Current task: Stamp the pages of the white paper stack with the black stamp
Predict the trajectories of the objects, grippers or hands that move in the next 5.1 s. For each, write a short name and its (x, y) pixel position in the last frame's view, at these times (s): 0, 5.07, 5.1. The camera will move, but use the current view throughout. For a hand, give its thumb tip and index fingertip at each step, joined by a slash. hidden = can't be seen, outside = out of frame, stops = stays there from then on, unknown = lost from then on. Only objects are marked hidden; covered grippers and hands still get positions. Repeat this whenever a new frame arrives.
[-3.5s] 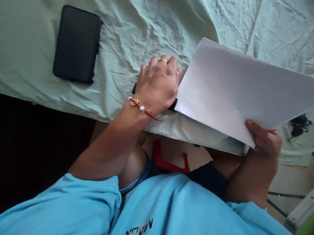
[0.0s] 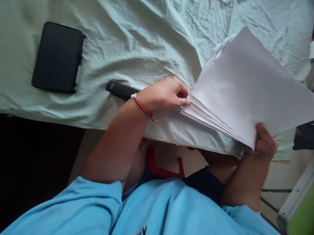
white paper stack: (245, 91) (243, 119) (243, 116)
left hand: (188, 104)/(182, 110) (195, 107)/(198, 113) (200, 106)/(199, 113)
right hand: (259, 123)/(261, 121) (248, 117)/(252, 118) (248, 117)/(252, 118)

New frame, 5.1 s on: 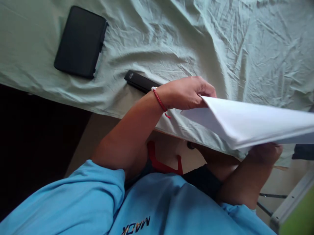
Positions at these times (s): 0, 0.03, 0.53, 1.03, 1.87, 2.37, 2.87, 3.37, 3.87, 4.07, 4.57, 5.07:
white paper stack: (250, 122) (250, 119) (246, 100) (259, 85) (259, 89) (241, 90) (230, 90) (228, 93) (224, 97) (226, 96) (228, 97) (234, 91)
left hand: (208, 105)/(209, 111) (212, 104)/(210, 111) (213, 93)/(215, 102) (226, 106)/(208, 114) (210, 101)/(199, 110) (187, 80)/(188, 74) (179, 50)/(177, 57) (175, 51)/(175, 60) (177, 78)/(177, 76) (169, 79)/(175, 82) (179, 91)/(181, 89) (181, 85)/(184, 87)
right hand: (253, 121)/(256, 123) (253, 121)/(256, 123) (246, 128)/(253, 124) (254, 126)/(261, 122) (254, 125)/(259, 120) unknown

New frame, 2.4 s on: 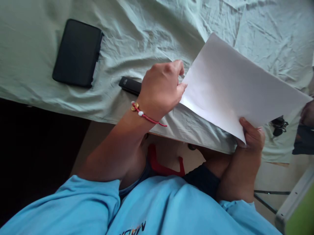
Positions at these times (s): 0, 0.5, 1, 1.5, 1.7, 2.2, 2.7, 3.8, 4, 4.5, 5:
white paper stack: (237, 89) (226, 90) (224, 93) (221, 97) (223, 95) (224, 97) (230, 91) (216, 96) (217, 95) (221, 97) (221, 97)
left hand: (183, 83)/(184, 77) (174, 55)/(172, 61) (169, 56)/(170, 64) (173, 81)/(173, 79) (166, 83)/(172, 85) (176, 94)/(177, 92) (178, 88)/(181, 89) (173, 83)/(170, 76) (173, 84)/(162, 82) (181, 83)/(173, 91) (178, 87)/(174, 91)

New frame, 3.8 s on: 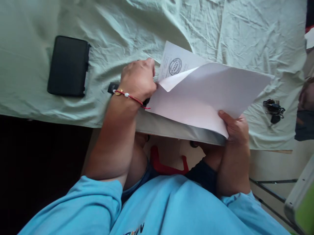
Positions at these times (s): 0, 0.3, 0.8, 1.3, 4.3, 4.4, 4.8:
white paper stack: (206, 90) (207, 89) (211, 91) (212, 91) (212, 105) (216, 106) (240, 100)
left hand: (162, 83)/(160, 77) (162, 84)/(152, 84) (169, 82)/(163, 90) (168, 87)/(164, 91) unknown
right hand: (218, 110)/(222, 108) (217, 110)/(222, 107) (220, 110)/(225, 107) (220, 109)/(225, 108) (228, 116)/(230, 115) (232, 117)/(236, 116) (247, 117)/(252, 114)

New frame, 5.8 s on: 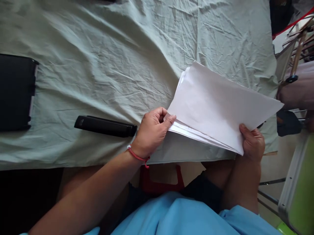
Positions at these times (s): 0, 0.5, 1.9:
white paper stack: (221, 110) (225, 108) (224, 102)
left hand: (180, 116)/(172, 122) (176, 109)/(168, 123) unknown
right hand: (240, 123)/(240, 123) (243, 123)/(243, 124) (246, 125)/(246, 124)

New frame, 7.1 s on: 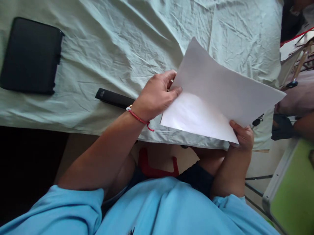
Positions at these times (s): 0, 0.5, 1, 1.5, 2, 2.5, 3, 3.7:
white paper stack: (216, 96) (203, 93) (198, 96) (193, 94) (192, 95) (196, 94) (196, 89) (208, 85)
left hand: (182, 89)/(188, 83) (158, 87)/(158, 54) (157, 84)/(152, 66) (155, 77)/(152, 81) (150, 81)/(148, 73) (153, 82)/(152, 81) (159, 81)/(154, 80) (162, 83)/(157, 79)
right hand: (231, 120)/(235, 117) (218, 116)/(223, 113) (211, 115)/(216, 111) (212, 115)/(215, 112) (211, 114)/(214, 111) (211, 113)/(214, 110) (211, 111)/(214, 109) (226, 115)/(232, 108)

